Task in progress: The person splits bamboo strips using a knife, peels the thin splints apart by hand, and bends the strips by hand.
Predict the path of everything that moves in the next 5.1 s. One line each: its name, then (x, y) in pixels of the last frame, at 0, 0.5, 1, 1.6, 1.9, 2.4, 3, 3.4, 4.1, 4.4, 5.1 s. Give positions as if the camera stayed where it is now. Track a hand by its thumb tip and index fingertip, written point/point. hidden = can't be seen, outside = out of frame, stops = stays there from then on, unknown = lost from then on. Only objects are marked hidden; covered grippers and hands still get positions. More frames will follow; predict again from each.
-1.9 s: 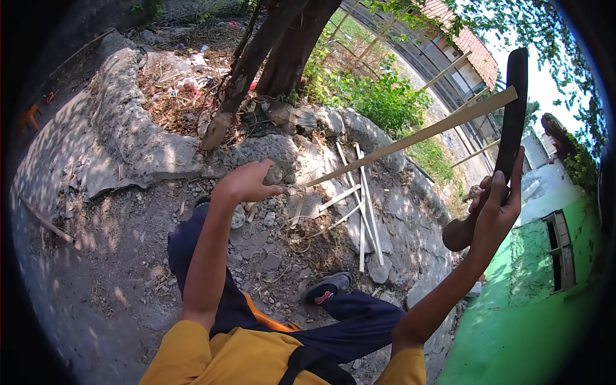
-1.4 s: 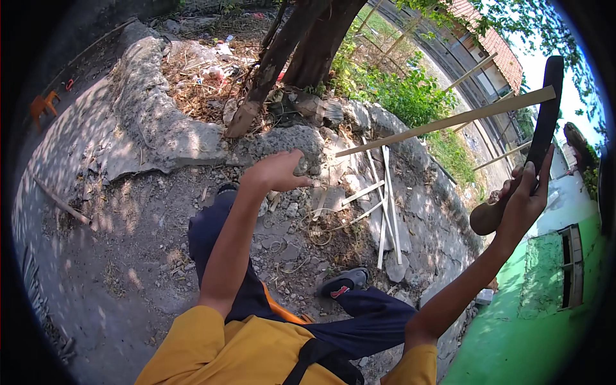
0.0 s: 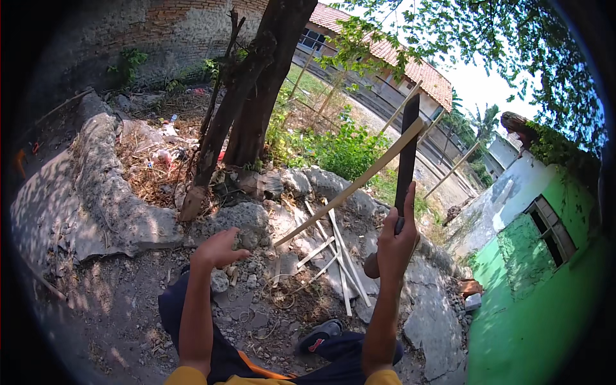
dark machete with wooden handle: (402, 188) (309, 217) (265, 227) (224, 295) (222, 302) (427, 214) (410, 207) (474, 197) (416, 177) (383, 193) (374, 201)
thick bamboo strip: (351, 189) (307, 182) (282, 218) (245, 272) (239, 283) (371, 201) (349, 204) (401, 180) (348, 176) (328, 188) (343, 179)
left hand: (247, 255)/(233, 230) (246, 263)/(235, 237) (249, 264)/(240, 241) (240, 259)/(240, 239) (243, 265)/(244, 242) (243, 262)/(234, 234) (247, 259)/(235, 231) (245, 260)/(233, 229) (244, 256)/(231, 227) (245, 254)/(231, 229) (240, 253)/(227, 223)
right hand: (393, 213)/(414, 185) (306, 275)/(332, 240) (288, 313)/(300, 283) (271, 355)/(275, 337) (270, 357)/(274, 340) (415, 248)/(437, 224) (399, 230)/(419, 207) (449, 229)/(475, 206) (407, 196)/(425, 170) (381, 205)/(396, 184) (371, 213)/(385, 192)

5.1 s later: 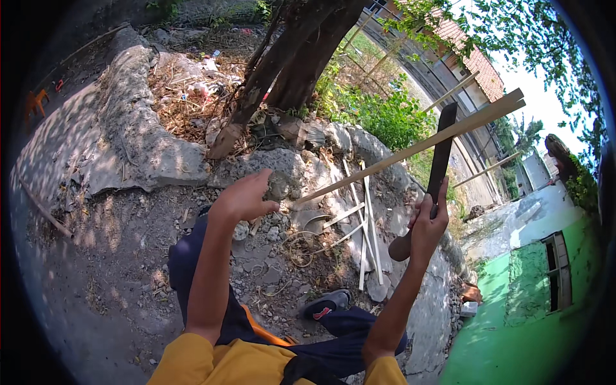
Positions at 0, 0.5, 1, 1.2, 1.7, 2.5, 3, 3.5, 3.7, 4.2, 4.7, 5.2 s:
dark machete with wooden handle: (435, 185) (397, 185) (403, 192) (464, 187) (370, 198) (342, 200) (316, 215) (317, 214) (313, 218) (343, 217) (352, 197) (404, 181)
thick bamboo strip: (409, 151) (390, 152) (407, 146) (434, 138) (388, 148) (368, 141) (313, 118) (343, 118) (338, 118) (368, 124) (393, 135) (418, 136)
thin flexible bamboo splint: hidden (429, 130) (449, 129) (439, 132) (417, 137) (378, 139) (336, 116) (345, 114) (330, 108) (383, 127) (407, 144) (435, 138)
left hand: (276, 208)/(265, 171) (279, 203)/(268, 162) (294, 161)/(273, 129) (293, 158)/(272, 128) (292, 151)/(266, 122) (307, 162)/(276, 115) (374, 115)/(347, 74) (380, 93)/(381, 90) (377, 97)/(381, 89) (346, 110)/(315, 59) (280, 147)/(251, 119) (273, 152)/(243, 120)
right hand: (430, 198)/(448, 179) (391, 196)/(405, 179) (397, 211)/(414, 190) (453, 206)/(472, 182) (367, 211)/(381, 191) (335, 217)/(349, 198) (308, 239)/(326, 229) (307, 247)/(314, 239) (303, 249)/(311, 240) (339, 234)/(347, 225) (349, 201)/(350, 201) (400, 185)/(398, 189)

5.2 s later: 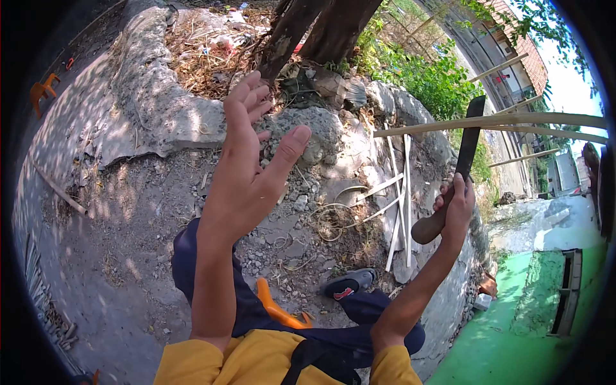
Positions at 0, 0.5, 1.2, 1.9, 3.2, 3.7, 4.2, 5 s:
dark machete with wooden handle: (462, 171) (377, 171) (335, 233) (393, 209) (355, 184) (352, 235) (346, 221) (337, 198)
thick bamboo strip: (486, 120) (450, 106) (442, 118) (460, 137) (463, 137) (496, 76) (519, 60) (385, 117)
thin flexible bamboo splint: (505, 128) (451, 115) (460, 130) (470, 149) (390, 175) (445, 126) (474, 149) (453, 162)
left hand: (303, 130)/(258, 78) (282, 118)/(236, 76) (393, 186)/(351, 103) (355, 127)/(322, 81) (510, 148)/(493, 112) (521, 126)/(466, 20) (517, 125)/(493, 36) (476, 45)/(459, 32)
right hand: (457, 176)/(453, 179) (372, 181)/(373, 183) (333, 247)/(342, 237) (385, 229)/(393, 218) (354, 220)/(358, 219) (359, 200)/(364, 197) (350, 203)/(359, 200) (332, 211)/(341, 207)

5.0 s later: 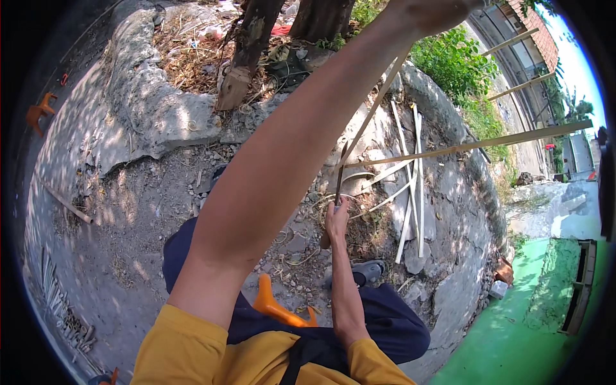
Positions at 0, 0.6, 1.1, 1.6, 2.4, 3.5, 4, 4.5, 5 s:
dark machete with wooden handle: (339, 188) (322, 182) (314, 204) (329, 181) (322, 185) (310, 137) (322, 148) (323, 218) (317, 222)
thick bamboo strip: (380, 96) (362, 49) (307, 65) (354, 44) (309, 44) outside (232, 1) (168, 80) (291, 196)
thin flexible bamboo splint: (467, 146) (445, 178) (430, 186) stops
right hand: (333, 202)/(344, 197) (319, 204)/(333, 198) (310, 222)/(327, 214) (325, 199)/(340, 193) (317, 210)/(331, 203) (309, 154)/(322, 147) (317, 169)/(334, 162) (317, 241)/(337, 232) (340, 222)/(344, 217)

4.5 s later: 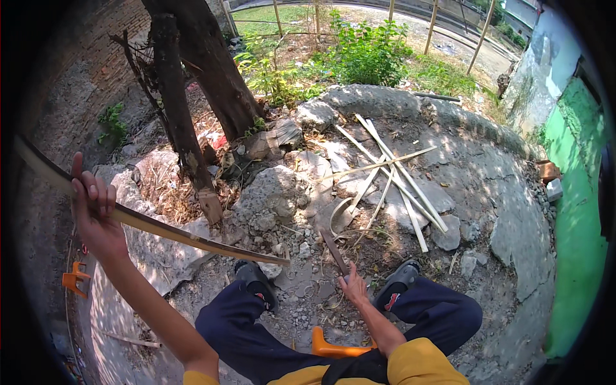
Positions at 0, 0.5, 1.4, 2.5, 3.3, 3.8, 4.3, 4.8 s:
dark machete with wooden handle: (338, 258) (339, 270) stops
thick bamboo strip: (149, 224) (209, 240) (184, 261) (236, 238) (244, 232) (259, 235) (262, 244) (262, 244)
thin flexible bamboo splint: (380, 164) (380, 164) (365, 155) (322, 304) (383, 361) (353, 329) (337, 316) (327, 334)
left hand: (73, 183)/(80, 154) (170, 212)/(184, 189) (174, 237)/(189, 226) (191, 205)/(186, 199) (208, 199)/(195, 188) (258, 201)/(239, 195) (343, 250)/(351, 246) (325, 265)/(335, 260)
right hand: (341, 278)/(353, 261) (351, 252)/(353, 246) (345, 171)/(346, 170) (382, 327)/(375, 314) (381, 335)/(372, 324) (379, 325)/(372, 305) (396, 329)/(393, 312) (429, 311)/(435, 299)

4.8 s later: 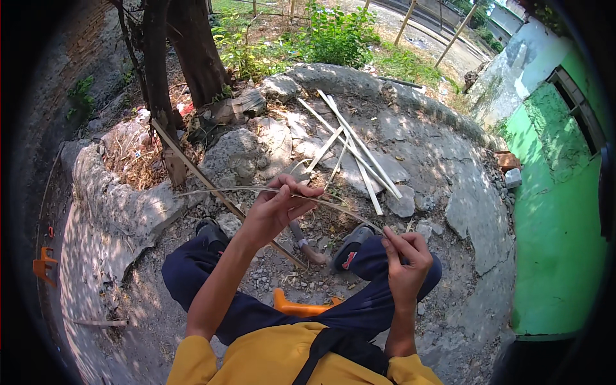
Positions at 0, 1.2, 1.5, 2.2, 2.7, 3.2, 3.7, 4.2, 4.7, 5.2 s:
thin flexible bamboo splint: (289, 194) (281, 205) (292, 189) (207, 92) (363, 180) (368, 195) (261, 187) (298, 178) (361, 90) (288, 176)
left hand: (285, 188)/(294, 184) (274, 203)/(278, 182) (293, 190)/(304, 171) (269, 181)/(274, 168) (284, 198)/(281, 196) (304, 211)/(307, 201) (262, 194)/(269, 186) (261, 189)/(266, 180) (248, 175)/(229, 142) (237, 172)/(213, 141)
right hand: (385, 241)/(389, 228) (378, 256)/(385, 241) (412, 255)/(421, 241) (376, 237)/(387, 209) (350, 189)/(352, 167) (374, 190)/(370, 178) (424, 215)/(436, 195) (425, 214)/(424, 211) (429, 215)/(425, 216) (390, 224)/(389, 221)

